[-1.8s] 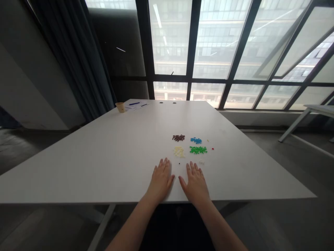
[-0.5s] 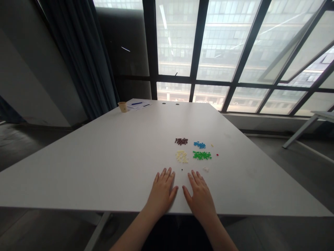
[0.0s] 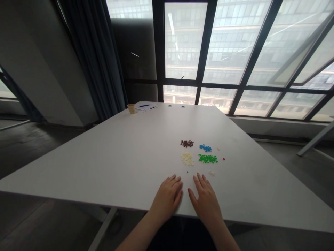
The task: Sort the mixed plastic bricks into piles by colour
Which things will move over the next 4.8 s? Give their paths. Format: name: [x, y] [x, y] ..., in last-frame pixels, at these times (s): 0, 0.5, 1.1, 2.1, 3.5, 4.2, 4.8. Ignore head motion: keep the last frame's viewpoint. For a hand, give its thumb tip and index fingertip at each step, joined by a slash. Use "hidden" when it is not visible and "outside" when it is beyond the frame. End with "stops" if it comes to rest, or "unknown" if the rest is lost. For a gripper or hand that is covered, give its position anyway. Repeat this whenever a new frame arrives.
left hand: [180, 191]/[184, 184] [179, 190]/[184, 185] [179, 191]/[184, 185] [179, 191]/[183, 184] [193, 169]/[180, 149] [194, 156]/[190, 139] [193, 143]/[195, 140]

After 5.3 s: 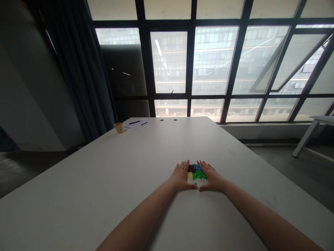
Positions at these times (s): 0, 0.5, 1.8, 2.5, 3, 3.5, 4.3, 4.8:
bunch of small coloured plastic bricks: [196, 173] [194, 169] [168, 180] [142, 182] [143, 180] [143, 182] [144, 178] [146, 180]
left hand: [197, 189]/[189, 161] [196, 177]/[188, 157] [172, 178]/[172, 166] [138, 180]/[140, 163] [142, 190]/[142, 168] [141, 197]/[141, 171] [140, 189]/[139, 169] [147, 196]/[146, 169]
right hand: [201, 190]/[198, 162] [194, 182]/[192, 158] [162, 191]/[164, 166] [143, 199]/[148, 168] [139, 190]/[146, 169] [139, 203]/[142, 175] [143, 240]/[132, 200] [154, 173]/[155, 179]

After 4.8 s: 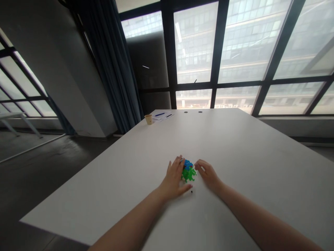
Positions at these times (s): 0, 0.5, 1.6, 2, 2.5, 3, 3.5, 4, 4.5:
left hand: [192, 187]/[186, 160] [210, 208]/[221, 207] [190, 181]/[182, 156] [190, 167]/[184, 153] [180, 154]/[179, 151] unknown
right hand: [195, 165]/[195, 171] [197, 162]/[198, 170] [187, 187]/[187, 159] [185, 182]/[185, 157] [180, 181]/[182, 154] [183, 173]/[183, 152] [201, 149]/[195, 147] [188, 158]/[186, 153] [195, 151]/[191, 150]

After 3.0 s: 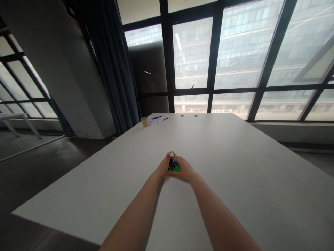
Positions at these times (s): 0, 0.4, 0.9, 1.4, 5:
right hand: [171, 173]/[173, 153] [190, 151]/[186, 149] [177, 159]/[177, 154] [183, 152]/[182, 152] unknown

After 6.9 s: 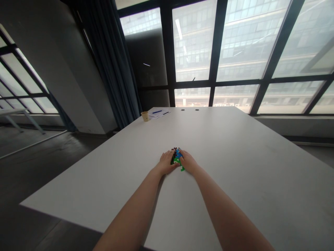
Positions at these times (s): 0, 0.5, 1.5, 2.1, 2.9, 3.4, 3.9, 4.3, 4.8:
bunch of small coloured plastic bricks: [177, 158] [178, 162] [180, 162] [179, 165] [176, 161] [175, 162] [177, 159] [177, 160] [176, 164]
left hand: [180, 164]/[177, 150] [175, 156]/[178, 150] [185, 167]/[171, 150] [172, 153]/[171, 148] [170, 148]/[175, 146] [178, 172]/[171, 153] [181, 164]/[182, 154] [178, 159]/[180, 155] [168, 149]/[169, 144]
right hand: [181, 157]/[176, 150] [178, 155]/[174, 147] [175, 153]/[169, 152] [182, 159]/[181, 151] [173, 167]/[180, 150] [175, 162]/[177, 151] [179, 156]/[176, 153] [180, 151]/[177, 148] [184, 147]/[179, 146]

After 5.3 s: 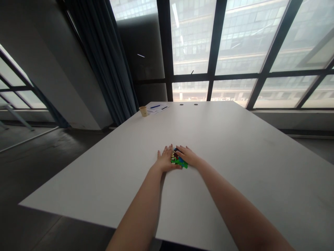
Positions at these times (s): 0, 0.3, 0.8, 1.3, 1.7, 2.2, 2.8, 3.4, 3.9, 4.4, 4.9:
left hand: [181, 168]/[173, 146] [176, 152]/[175, 142] [175, 163]/[175, 154] [174, 160]/[179, 157] [175, 153]/[178, 147] [180, 163]/[178, 150] [176, 154]/[179, 153] [174, 165]/[169, 148] [175, 150]/[167, 141] [174, 144]/[176, 139] unknown
right hand: [176, 153]/[174, 148] [182, 157]/[180, 150] [182, 168]/[182, 158] [183, 162]/[180, 156] [185, 149]/[180, 146] [179, 160]/[176, 152] [181, 155]/[176, 154] [187, 159]/[185, 150] [181, 172]/[182, 145] [177, 167]/[179, 144] [177, 157]/[176, 143]

